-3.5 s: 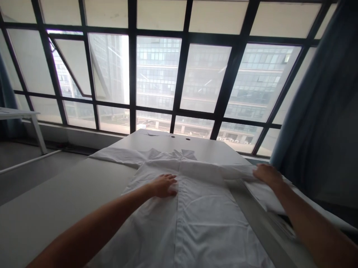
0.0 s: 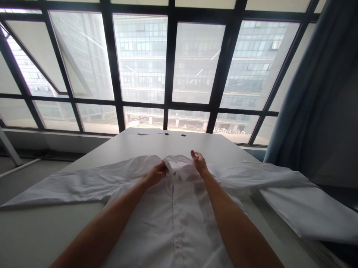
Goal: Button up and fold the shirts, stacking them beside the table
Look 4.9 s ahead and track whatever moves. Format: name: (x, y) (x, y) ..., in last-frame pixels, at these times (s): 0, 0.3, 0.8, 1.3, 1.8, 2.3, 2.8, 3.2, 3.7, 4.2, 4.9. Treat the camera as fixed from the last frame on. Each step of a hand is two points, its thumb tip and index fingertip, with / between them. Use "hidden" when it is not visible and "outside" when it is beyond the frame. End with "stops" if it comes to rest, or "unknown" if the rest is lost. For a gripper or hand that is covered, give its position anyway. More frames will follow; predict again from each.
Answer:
left hand: (170, 170)/(173, 166) (169, 172)/(174, 170) (158, 166)/(158, 170) (168, 163)/(166, 167) (166, 163)/(164, 169) (166, 161)/(165, 159) (166, 164)/(166, 164) (159, 162)/(159, 165) (155, 161)/(156, 165) (169, 166)/(170, 165) (180, 175)/(178, 177)
right hand: (191, 152)/(194, 152) (180, 160)/(180, 159) (178, 158)/(181, 163) (172, 161)/(174, 162) (177, 155)/(178, 156) (179, 157)/(178, 154) (178, 158)/(176, 156) (178, 159)/(183, 161) (184, 162)/(189, 165) (189, 168)/(186, 162) (190, 163)/(187, 155)

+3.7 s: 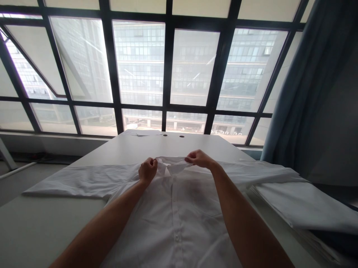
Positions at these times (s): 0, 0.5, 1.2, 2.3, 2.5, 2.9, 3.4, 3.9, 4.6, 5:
left hand: (155, 160)/(155, 164) (168, 165)/(169, 163) (178, 174)/(177, 175) (179, 173)/(176, 174) (177, 174)/(177, 175) (177, 170)/(176, 176) (177, 172)/(176, 170) (178, 169)/(175, 175) (174, 165)/(174, 161) (167, 162)/(168, 161)
right hand: (183, 160)/(187, 163) (187, 166)/(184, 160) (188, 162)/(185, 154) (186, 160)/(184, 153) (185, 163)/(178, 161) (187, 160)/(183, 160) (190, 158)/(186, 159) (183, 167)/(182, 165) (187, 161)/(183, 161) (182, 158)/(182, 159)

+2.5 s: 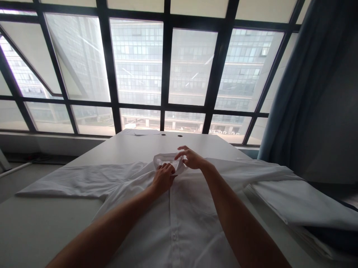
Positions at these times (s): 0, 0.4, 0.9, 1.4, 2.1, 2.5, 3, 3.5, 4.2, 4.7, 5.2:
left hand: (175, 173)/(174, 174) (175, 169)/(174, 175) (175, 171)/(174, 169) (175, 168)/(173, 174) (171, 164)/(172, 160) (165, 161)/(166, 161) (163, 160)/(166, 161) (160, 157)/(161, 160) (160, 158)/(159, 162) (153, 156)/(154, 159) (147, 166)/(145, 161)
right hand: (183, 162)/(175, 160) (184, 159)/(181, 159) (187, 157)/(184, 158) (180, 166)/(179, 164) (184, 160)/(180, 160) (180, 157)/(179, 158) (182, 165)/(179, 163) (177, 166)/(180, 166) (188, 167)/(185, 168) (191, 152)/(188, 150) (192, 169)/(194, 163)

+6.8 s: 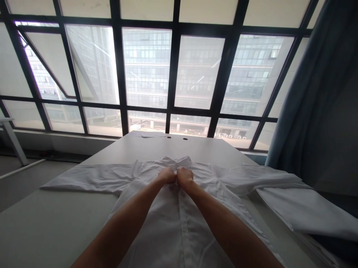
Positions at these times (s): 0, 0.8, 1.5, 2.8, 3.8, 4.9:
white long-sleeved button-up shirt: (181, 211) (181, 209) (181, 211) (181, 211) (181, 202) (178, 213)
left hand: (176, 178)/(173, 180) (182, 173)/(177, 179) (180, 172)/(179, 180) (174, 175)/(172, 170) (166, 171)/(163, 164) (97, 167)/(92, 170)
right hand: (175, 177)/(176, 176) (180, 173)/(179, 176) (179, 177)/(180, 177) (186, 175)/(188, 172) (189, 164)/(191, 164) (207, 188)/(209, 181)

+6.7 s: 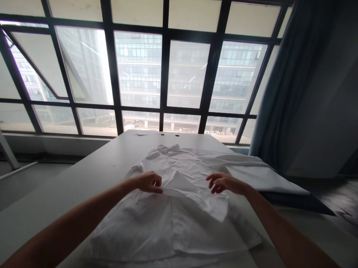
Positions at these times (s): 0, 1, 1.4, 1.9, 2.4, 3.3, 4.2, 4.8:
white long-sleeved button-up shirt: (172, 195) (172, 183) (173, 184) (172, 186) (171, 191) (172, 186) (172, 187) (172, 190)
left hand: (161, 187)/(158, 186) (157, 154)/(158, 153) (155, 150)/(155, 151) (155, 153)/(154, 150) (149, 166)/(148, 162) (164, 162)/(161, 157) (165, 168)/(165, 163) (147, 165)/(145, 160)
right hand: (210, 181)/(207, 181) (203, 197)/(204, 191) (204, 212)/(203, 195) (210, 209)/(207, 190) (211, 194)/(206, 190) (186, 217)/(177, 197) (187, 222)/(176, 198) (190, 235)/(177, 205)

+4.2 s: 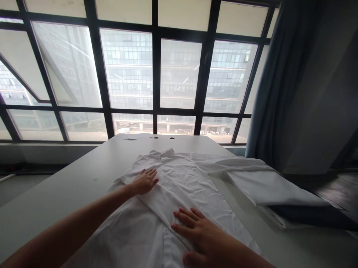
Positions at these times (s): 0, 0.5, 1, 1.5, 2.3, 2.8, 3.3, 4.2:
white long-sleeved button-up shirt: (166, 204) (165, 208) (165, 206) (163, 198) (159, 224) (156, 233) (158, 230) (154, 237)
left hand: (157, 180)/(158, 173) (136, 176)/(134, 170) unknown
right hand: outside/(169, 227) outside/(170, 238) (218, 159)/(221, 164) unknown

